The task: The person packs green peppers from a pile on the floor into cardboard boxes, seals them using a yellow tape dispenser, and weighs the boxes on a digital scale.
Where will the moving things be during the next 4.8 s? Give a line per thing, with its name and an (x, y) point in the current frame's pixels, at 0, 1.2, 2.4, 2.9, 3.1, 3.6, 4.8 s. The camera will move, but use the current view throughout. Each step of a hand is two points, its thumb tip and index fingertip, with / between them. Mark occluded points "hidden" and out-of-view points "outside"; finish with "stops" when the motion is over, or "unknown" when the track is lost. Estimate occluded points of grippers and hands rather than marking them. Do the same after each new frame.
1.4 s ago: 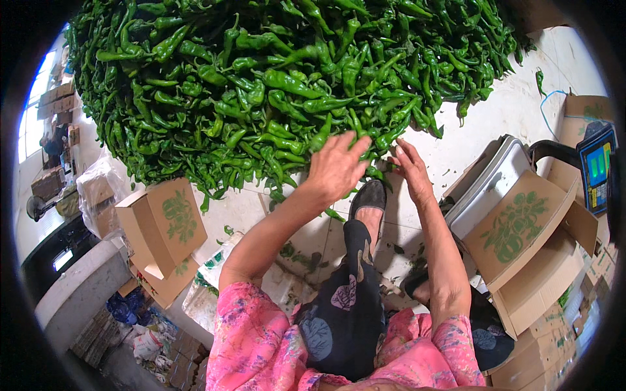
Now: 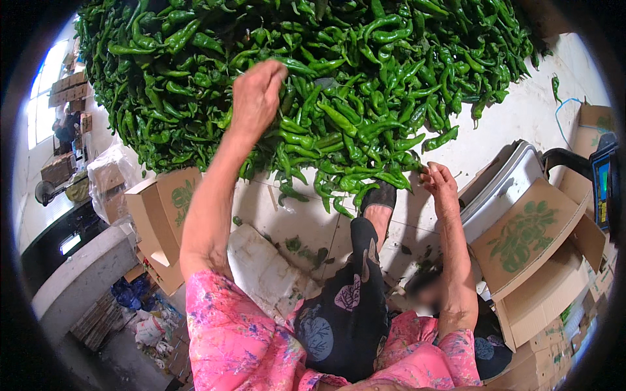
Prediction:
bunch of green peppers: hidden hidden hidden hidden hidden (409, 131) (413, 111)
left hand: (283, 72)/(283, 67) (224, 299)/(226, 297) (336, 134)/(332, 101) (346, 134)/(356, 107) (368, 142)/(384, 110) (394, 117)/(411, 103) (408, 129)/(397, 81)
right hand: (433, 166)/(428, 165) (419, 196)/(414, 197) (436, 175)/(432, 173) (435, 161)/(432, 158) (443, 162)/(435, 158) (436, 140)/(427, 139) (431, 109)/(418, 106)

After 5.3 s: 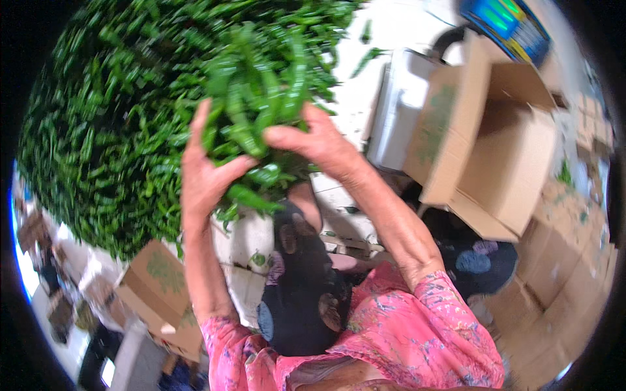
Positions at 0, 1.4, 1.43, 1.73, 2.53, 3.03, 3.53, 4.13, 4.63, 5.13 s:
bunch of green peppers: (254, 103) (548, 173) (548, 173) (553, 204) hidden hidden hidden hidden hidden hidden
bunch of green peppers: hidden hidden hidden hidden hidden (273, 157) (268, 162) (262, 166) (260, 161) (248, 164)
left hand: (255, 158)/(212, 97) (591, 165)/(592, 111) (591, 162)/(591, 113) (578, 168)/(588, 124) (207, 196)/(175, 173) (234, 203)/(205, 175) (256, 191)/(219, 164) (266, 192)/(225, 165) (270, 184)/(228, 149) (260, 198)/(211, 154)
right hand: (265, 136)/(262, 105) (561, 187)/(563, 161) (562, 189)/(564, 162) (556, 194)/(558, 165) (459, 287)/(464, 268) (329, 176)/(340, 135) (302, 172)/(317, 126) (282, 133)/(280, 132) (267, 141)/(263, 144) (258, 155)/(252, 147)

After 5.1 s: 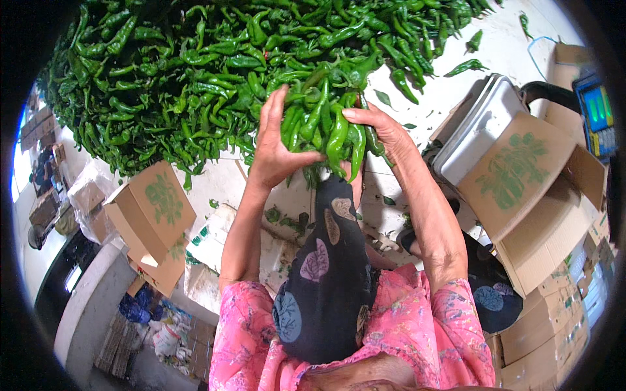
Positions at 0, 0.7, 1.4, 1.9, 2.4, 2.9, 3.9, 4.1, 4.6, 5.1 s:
bunch of green peppers: (325, 115) (581, 279) (561, 271) (562, 278) (561, 268) (554, 274) hidden hidden hidden hidden
right hand: (346, 112)/(332, 97) (595, 291)/(607, 256) (583, 275)/(589, 257) (578, 282)/(583, 260) (577, 269)/(583, 252) (575, 266)/(578, 244) (431, 214)/(437, 189) (435, 110)/(447, 98) (389, 110)/(396, 97) (394, 100)/(405, 82)

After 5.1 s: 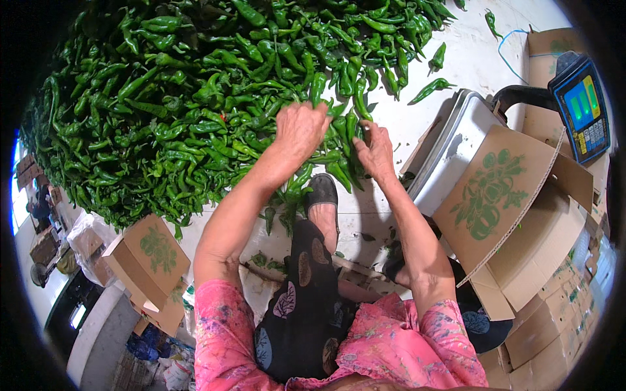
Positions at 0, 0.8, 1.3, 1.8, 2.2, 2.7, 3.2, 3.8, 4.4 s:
red pepper: (223, 117) (223, 117) (223, 117) (223, 117) (229, 116) (235, 114) (206, 163) (121, 288) hidden
left hand: (325, 117)/(320, 104) (332, 77)/(330, 77) (236, 202)/(236, 207) (230, 243)/(228, 225) (226, 139)/(218, 130) (240, 122)/(230, 109) (194, 177)/(200, 152) (130, 268)/(130, 261) (254, 142)/(239, 126)
right hand: (357, 140)/(367, 120) (377, 167)/(380, 158) (371, 178)/(371, 171) (363, 188)/(363, 182) (377, 193)/(378, 188) (362, 193)/(362, 188) (362, 192)/(362, 187) (376, 191)/(378, 183) (364, 158)/(376, 146)

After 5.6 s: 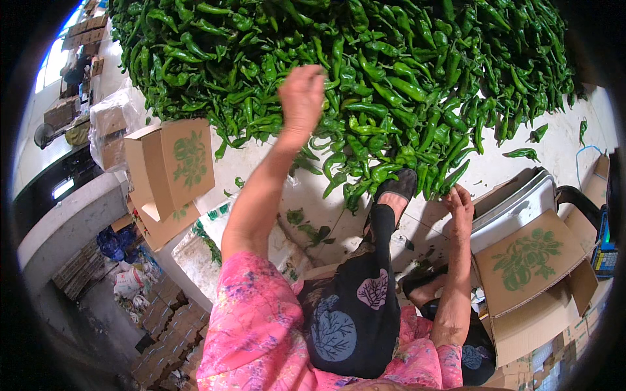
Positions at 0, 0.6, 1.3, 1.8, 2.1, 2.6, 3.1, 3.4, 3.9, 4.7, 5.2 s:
bunch of green peppers: hidden hidden (394, 124) (397, 119) (400, 118) (407, 111) (414, 130) (459, 144) (552, 358) (544, 360) (540, 359)
left hand: (317, 74)/(316, 68) (248, 189)/(242, 191) (317, 124)/(334, 85) (380, 130)/(361, 68) (393, 126)/(369, 60) (403, 118)/(396, 59) (421, 141)/(417, 78) (468, 196)/(486, 73) unknown
right hand: (454, 189)/(452, 185) (455, 189)/(460, 185) (456, 157)/(453, 156) (450, 134)/(455, 127) (448, 123)/(448, 114) (445, 108)/(435, 94) (452, 131)/(433, 116) (524, 200)/(502, 148) unknown

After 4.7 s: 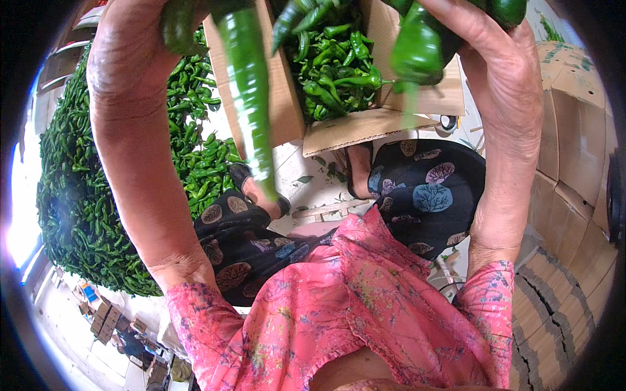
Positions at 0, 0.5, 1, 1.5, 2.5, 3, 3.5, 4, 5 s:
bunch of green peppers: (333, 24) (367, 29) (336, 71) hidden hidden hidden hidden hidden hidden
bunch of green peppers: hidden hidden hidden hidden (221, 166) (220, 167) (215, 170) (203, 167) (160, 75)
right hand: (426, 3)/outside (401, 47)/outside (403, 25)/outside (353, 68)/(357, 29) (256, 156)/(241, 132) (240, 155)/(230, 125) (229, 165)/(206, 150) (210, 166)/(204, 156) (142, 97)/(128, 41)

